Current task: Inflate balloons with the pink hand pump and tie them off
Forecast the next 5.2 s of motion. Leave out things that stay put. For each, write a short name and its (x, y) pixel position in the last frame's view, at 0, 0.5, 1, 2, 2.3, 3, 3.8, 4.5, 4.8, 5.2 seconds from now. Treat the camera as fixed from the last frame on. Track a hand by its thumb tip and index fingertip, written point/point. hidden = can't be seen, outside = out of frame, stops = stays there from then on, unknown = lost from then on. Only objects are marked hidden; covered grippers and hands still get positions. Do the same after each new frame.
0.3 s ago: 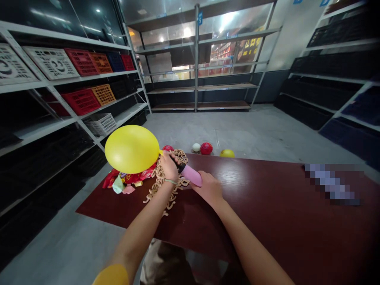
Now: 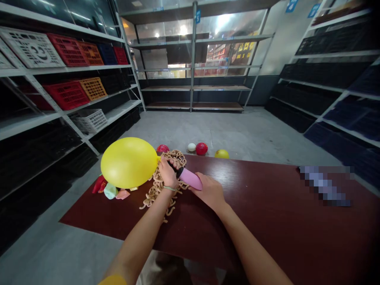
bright yellow balloon: (129, 162) (125, 159) (105, 163) (197, 146) (194, 143) (205, 151) (198, 143) (191, 151) (198, 157) (199, 153)
pink hand pump: (189, 177) (181, 176) (190, 176) (189, 185) stops
left hand: (164, 154)/(168, 159) (157, 153)/(163, 158) (132, 155)/(140, 158) (186, 170)/(182, 176) (188, 173)/(186, 177) (185, 168)/(183, 177) (176, 165)/(176, 167) (172, 163)/(172, 165) (176, 165)/(176, 167) (181, 167)/(181, 169)
right hand: (191, 186)/(195, 174) (186, 187)/(190, 174) (193, 185)/(198, 172) (198, 182)/(193, 178) (197, 182)/(188, 174) (191, 168)/(187, 166) (186, 167)/(176, 164) (169, 211)/(167, 212) (179, 203)/(176, 206) (197, 169)/(195, 170)

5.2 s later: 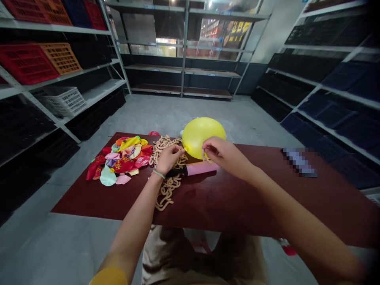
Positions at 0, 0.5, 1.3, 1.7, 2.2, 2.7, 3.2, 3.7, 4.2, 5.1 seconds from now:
bright yellow balloon: (203, 136) (204, 142) (203, 135) (197, 131) (195, 131) (194, 130) (195, 132) (192, 132) (190, 133) (189, 128)
short tan cord tie: (205, 156) (182, 132) (184, 142) (184, 146) (184, 148) (183, 147) (190, 156) (180, 143) (182, 137) (189, 146)
left hand: (185, 150)/(184, 152) (183, 149)/(184, 149) (180, 145)/(179, 146) (182, 145)/(180, 147) (182, 145)/(180, 147) (183, 145)/(180, 148) (182, 146)/(179, 148) (185, 152)/(185, 150) (181, 145)/(180, 147) (179, 143)/(178, 144)
right hand: (207, 150)/(205, 151) (189, 123)/(189, 127) (191, 140)/(189, 142) (188, 148)/(187, 149) (187, 149)/(189, 148) (187, 150)/(187, 150) (196, 153)/(198, 156) (184, 140)/(181, 142) (184, 131)/(185, 136) (197, 142)/(197, 148)

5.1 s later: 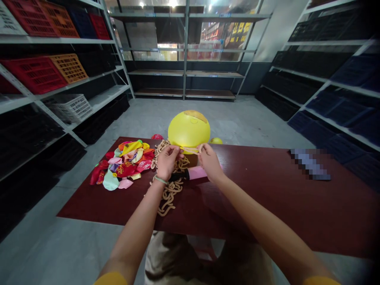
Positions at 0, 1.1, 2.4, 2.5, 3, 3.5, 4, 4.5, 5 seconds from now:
bright yellow balloon: (189, 131) (195, 140) (205, 142) (205, 141) (205, 141) (198, 136) (202, 137) stops
short tan cord tie: (189, 150) (192, 148) (189, 154) (190, 155) (191, 156) (190, 154) (194, 158) (189, 159) (190, 159)
left hand: (179, 147)/(179, 148) (192, 155)/(191, 161) (188, 151)/(189, 162) (188, 151)/(188, 162) (191, 154)/(192, 160) (190, 154)/(188, 156) (198, 164)/(195, 164) (190, 162)/(187, 163) (191, 162)/(190, 161)
right hand: (198, 146)/(198, 151) (193, 144)/(191, 144) (190, 154)/(191, 151) (189, 155)/(193, 153) (195, 150)/(195, 151) (197, 156)/(196, 160) (202, 159)/(198, 159) (198, 162)/(195, 163) (199, 159)/(195, 158)

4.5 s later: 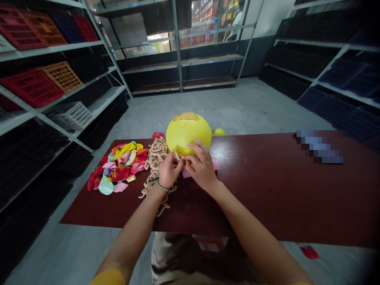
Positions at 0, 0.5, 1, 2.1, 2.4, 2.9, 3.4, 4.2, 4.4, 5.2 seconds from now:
bright yellow balloon: (188, 133) (186, 133) (187, 134) (192, 134) (192, 134) (190, 133) (196, 125) (167, 138) stops
pink hand pump: (188, 173) (188, 173) (188, 173) (188, 173) (188, 173) (188, 173) (188, 173) (188, 173) (188, 174) (180, 173)
short tan cord tie: (179, 157) (180, 157) (181, 158) (184, 155) (185, 156) (186, 154) (192, 150) hidden hidden hidden
left hand: (182, 160)/(179, 161) (182, 160)/(181, 159) (182, 160)/(181, 160) (181, 154)/(180, 156) (182, 154)/(181, 156) (180, 151)/(178, 154) (189, 149)/(187, 150) (184, 148)/(184, 145) (171, 156)/(173, 154) (129, 185)/(130, 180)
right hand: (188, 159)/(186, 160) (189, 157)/(185, 155) (187, 159)/(187, 160) (192, 157)/(190, 152) (193, 156)/(191, 157) (195, 155)/(193, 157) (207, 147)/(207, 143) (199, 152)/(195, 151) (189, 164)/(188, 163) (184, 175)/(182, 163)

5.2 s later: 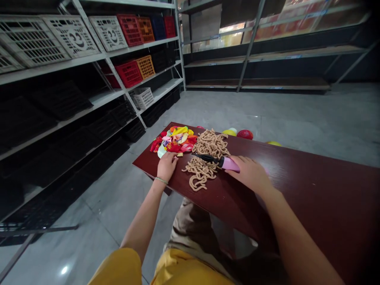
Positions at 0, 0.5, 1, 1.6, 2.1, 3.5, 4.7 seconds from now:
pink hand pump: (228, 164) (230, 160) (241, 152) (236, 156) (236, 156) (235, 156) (220, 155)
pale cream balloon: (179, 154) (180, 149) (204, 136) (201, 133) (204, 132) (208, 129) (190, 129)
left hand: (178, 158)/(179, 155) (182, 147)/(182, 149) (202, 134)/(202, 134) (201, 130)/(199, 131) (206, 131)/(203, 131) (212, 132)/(215, 133) (194, 126)/(198, 131)
right hand: (228, 169)/(229, 158) (229, 165)/(232, 155) (239, 156)/(245, 145) (234, 161)/(240, 150) (235, 160)/(242, 150) (231, 159)/(239, 149) (226, 167)/(227, 150)

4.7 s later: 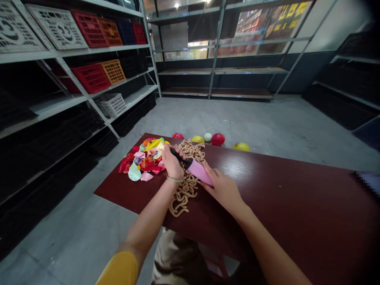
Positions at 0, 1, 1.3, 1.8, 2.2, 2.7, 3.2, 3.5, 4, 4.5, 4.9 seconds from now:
pink hand pump: (198, 170) (217, 171) (222, 170) (213, 171) (225, 170) (225, 169) (215, 170) (218, 170) (216, 171) (215, 171) (220, 170)
pale cream balloon: (163, 145) (174, 141) (148, 141) (165, 140) (152, 141) (151, 138) (166, 137) (143, 140) (155, 133) (169, 131) (143, 140)
left hand: (168, 141)/(173, 147) (191, 145)/(193, 151) (170, 141)/(169, 145) (184, 145)/(183, 149) (176, 144)/(175, 147) (175, 142)/(173, 145) (188, 146)/(186, 148) (168, 141)/(167, 145) (181, 142)/(179, 146) (193, 147)/(192, 150) (171, 142)/(170, 145)
right hand: (205, 181)/(204, 164) (223, 180)/(225, 169) (231, 177)/(231, 168) (223, 180)/(225, 169) (233, 177)/(234, 167) (235, 176)/(234, 166) (224, 179)/(224, 169) (227, 180)/(228, 169) (226, 181)/(227, 170) (224, 182)/(225, 171) (230, 179)/(230, 168)

